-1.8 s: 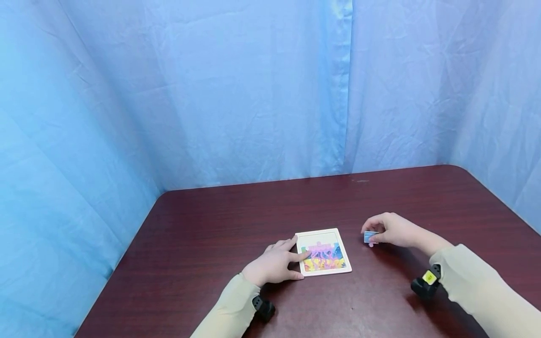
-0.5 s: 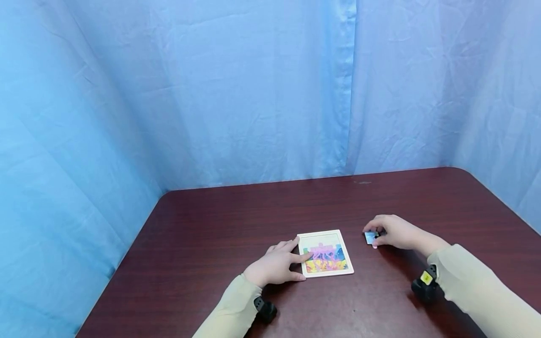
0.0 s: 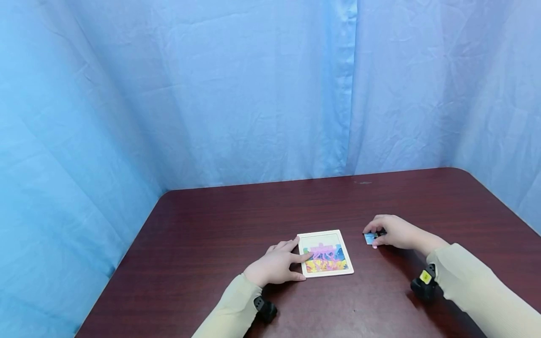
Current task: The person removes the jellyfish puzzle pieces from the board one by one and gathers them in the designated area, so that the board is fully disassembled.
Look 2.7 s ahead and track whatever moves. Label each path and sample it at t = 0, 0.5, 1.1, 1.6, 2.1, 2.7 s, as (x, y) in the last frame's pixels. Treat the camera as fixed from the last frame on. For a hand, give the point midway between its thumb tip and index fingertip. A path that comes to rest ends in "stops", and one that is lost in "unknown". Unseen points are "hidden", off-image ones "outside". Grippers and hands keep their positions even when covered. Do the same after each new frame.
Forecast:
right hand: (370, 238) (370, 239) (368, 235) (361, 236) (347, 243) (339, 248)

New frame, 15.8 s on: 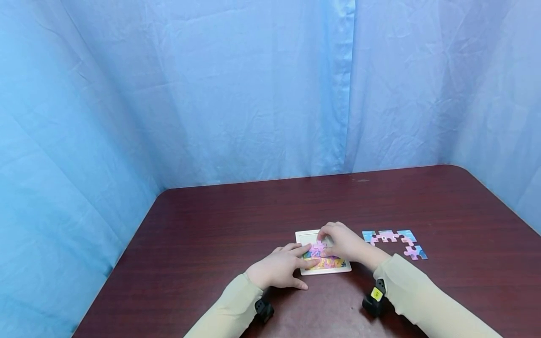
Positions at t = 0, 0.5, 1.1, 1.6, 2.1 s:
pink and purple center puzzle piece: (320, 250) (320, 248) (321, 248) (322, 249) (332, 252)

